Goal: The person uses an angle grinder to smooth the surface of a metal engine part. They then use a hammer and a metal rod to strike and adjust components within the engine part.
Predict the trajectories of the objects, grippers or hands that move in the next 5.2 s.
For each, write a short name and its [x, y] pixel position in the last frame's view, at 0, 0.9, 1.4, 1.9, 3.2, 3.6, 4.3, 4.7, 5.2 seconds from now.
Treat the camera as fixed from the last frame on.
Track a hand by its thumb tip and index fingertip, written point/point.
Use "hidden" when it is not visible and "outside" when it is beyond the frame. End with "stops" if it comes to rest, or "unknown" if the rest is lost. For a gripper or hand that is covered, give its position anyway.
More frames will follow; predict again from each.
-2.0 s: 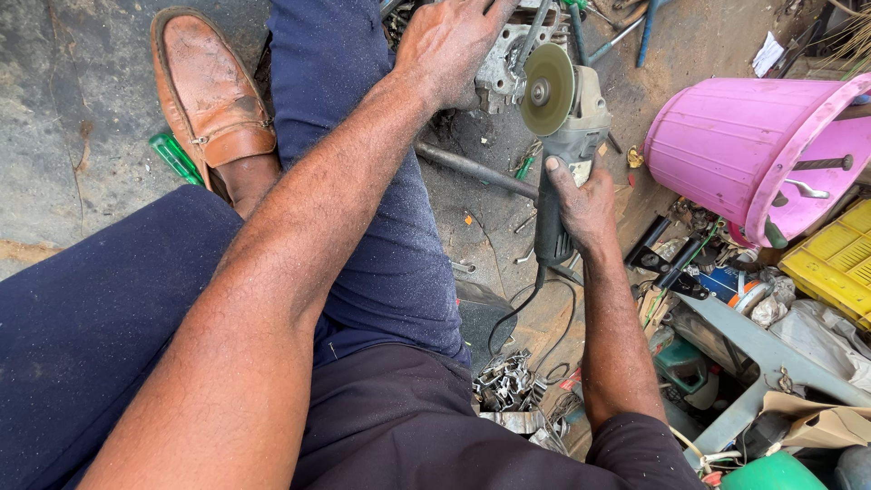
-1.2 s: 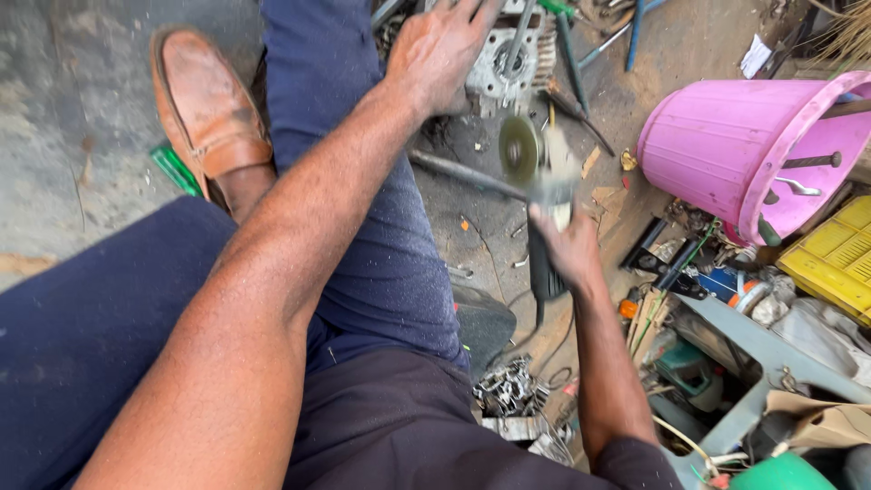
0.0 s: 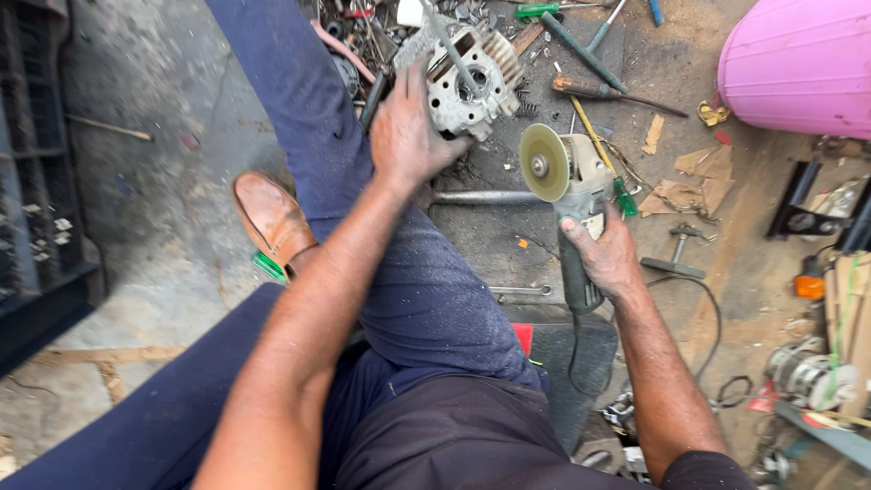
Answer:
angle grinder: [578, 207] [602, 221] [600, 220] [604, 218] [571, 182] [555, 178] [551, 175] [554, 170] [558, 165]
left hand: [467, 142]/[420, 51] [413, 73]/[404, 70] [508, 142]/[480, 150] [442, 136]/outside [471, 81]/[441, 20] [443, 79]/[417, 34] [429, 69]/[419, 48] [436, 76]/[433, 43] [463, 80]/[447, 38]
right hand: [563, 223]/[588, 200] [587, 235]/[603, 218] [586, 233]/[604, 215] [591, 229]/[607, 210] [561, 203]/[575, 184] [541, 198]/[567, 171] [531, 198]/[560, 169] [529, 194]/[562, 159] [533, 188]/[565, 160]

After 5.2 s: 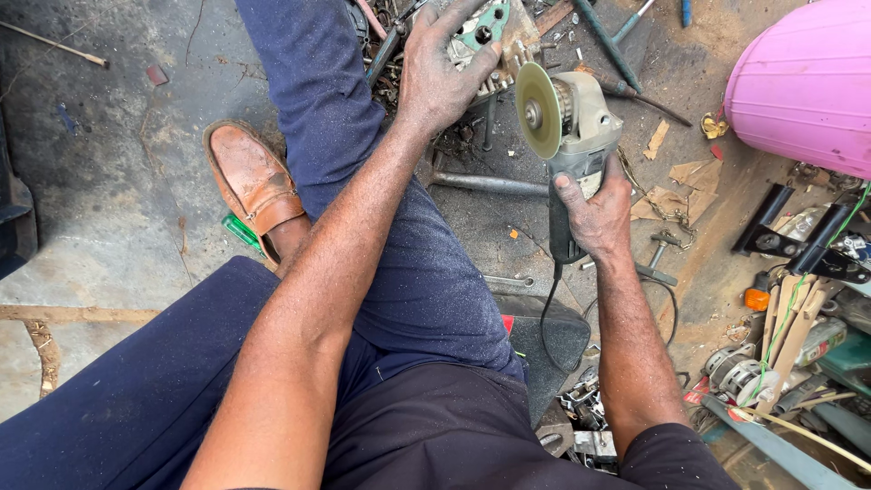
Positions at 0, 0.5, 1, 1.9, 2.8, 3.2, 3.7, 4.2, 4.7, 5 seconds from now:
metal engine cylinder head: [490, 38] [496, 37] [500, 36] [501, 35] [502, 36] [502, 38] [503, 37] stops
left hand: [492, 52]/[481, 2] [491, 45]/outside [477, 43]/[484, 0] [485, 38]/[481, 6] [485, 34]/[480, 7] [485, 32]/[478, 7] [486, 33]/[478, 8] [482, 31]/[475, 14] [482, 30]/[475, 13] [485, 24]/[475, 11]
right hand: [552, 178]/[582, 152] [553, 174]/[581, 148] [554, 169]/[578, 145] [554, 165]/[582, 143] stops

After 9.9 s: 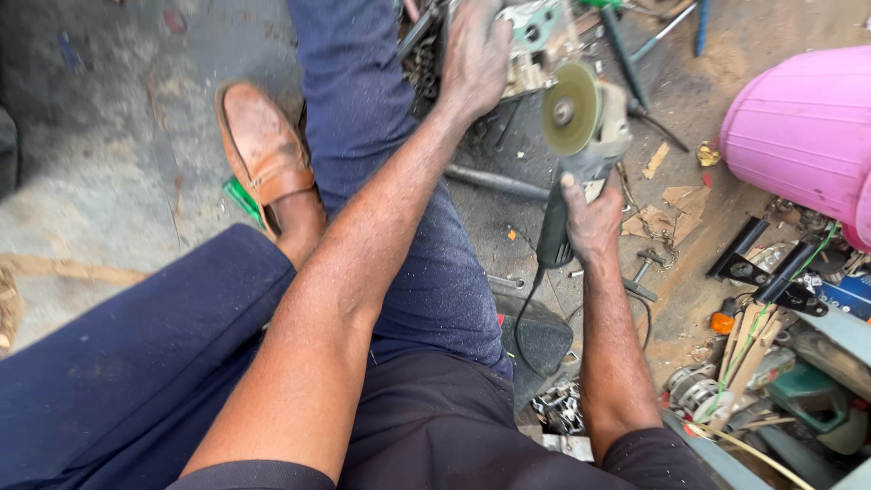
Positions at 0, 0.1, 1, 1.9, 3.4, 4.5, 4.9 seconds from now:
angle grinder: [581, 163] [590, 187] [667, 299] [661, 364] [626, 360] [705, 373] [705, 373]
metal engine cylinder head: [531, 41] [524, 49] [550, 18] [550, 18] [550, 18] [533, 4] [516, 9]
left hand: [501, 22]/[508, 7] [494, 33]/[511, 23] outside [292, 135]/[262, 122] outside [467, 62]/outside [485, 54]/outside
right hand: [563, 179]/[586, 163] [582, 199]/[590, 187] [654, 294]/[616, 279] [632, 346]/[620, 336] [637, 339]/[644, 360] [474, 115]/[479, 106] [453, 132]/[462, 118]

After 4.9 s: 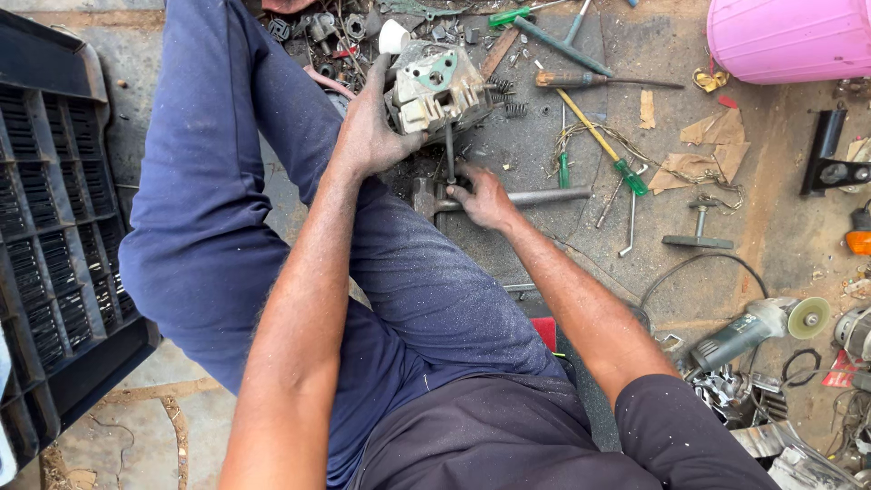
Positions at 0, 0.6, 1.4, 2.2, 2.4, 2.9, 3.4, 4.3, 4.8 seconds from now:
metal-handled hammer: [514, 200] [514, 200] [472, 209] [495, 204] [526, 193] [525, 192] [525, 192] [525, 192] [527, 182]
short pointed chisel: [443, 227] [443, 227] [443, 227] [443, 227] [443, 227] [451, 213] [517, 107] [501, 218] [501, 218]
left hand: [420, 135]/[381, 52] [402, 79]/[384, 64] [372, 74]/[373, 71] [315, 76]/[302, 58] [275, 65]/[282, 43] [289, 45]/[301, 27] [371, 60]/[371, 33] [361, 86]/[362, 77] [361, 61]/[345, 52]
right hand: [448, 190]/[455, 174] [442, 171]/[444, 186] [499, 222]/[502, 204] [527, 233]/[532, 220] [543, 221]/[555, 212] [477, 214]/[486, 205] [548, 124]/[553, 113] [536, 241]/[548, 224] [548, 239]/[566, 223]

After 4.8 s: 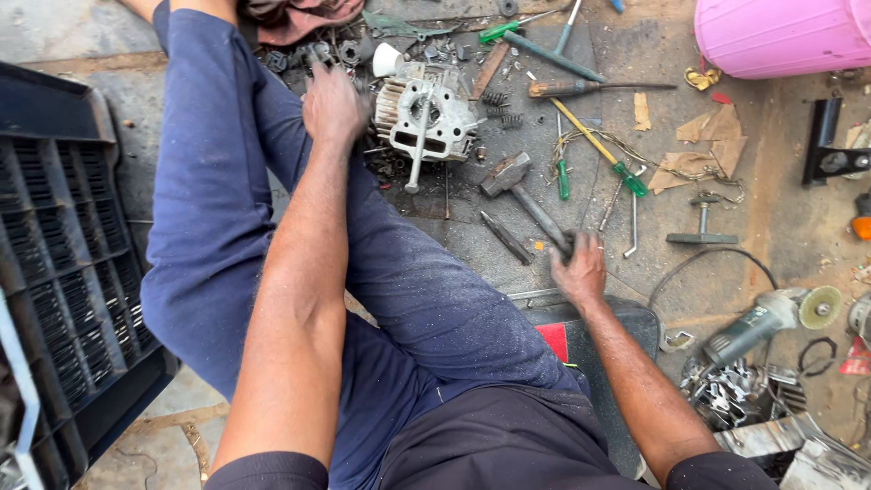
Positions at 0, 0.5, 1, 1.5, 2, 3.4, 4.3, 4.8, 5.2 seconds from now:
metal-handled hammer: [528, 201] [526, 207] [522, 203] [523, 201] [523, 201] [515, 221] [578, 213] [529, 207] [463, 243]
long steel punch rod: hidden hidden [399, 53] [419, 53] [424, 54] [464, 47] [469, 51] [411, 7] [419, 15]
right hand: [552, 252]/[569, 235] [549, 249]/[565, 232] [546, 249]/[564, 230] [546, 250]/[565, 228] [545, 249]/[565, 228] [507, 228]/[510, 225] [604, 217]/[634, 139] [544, 207]/[547, 171] [466, 243]/[475, 212]

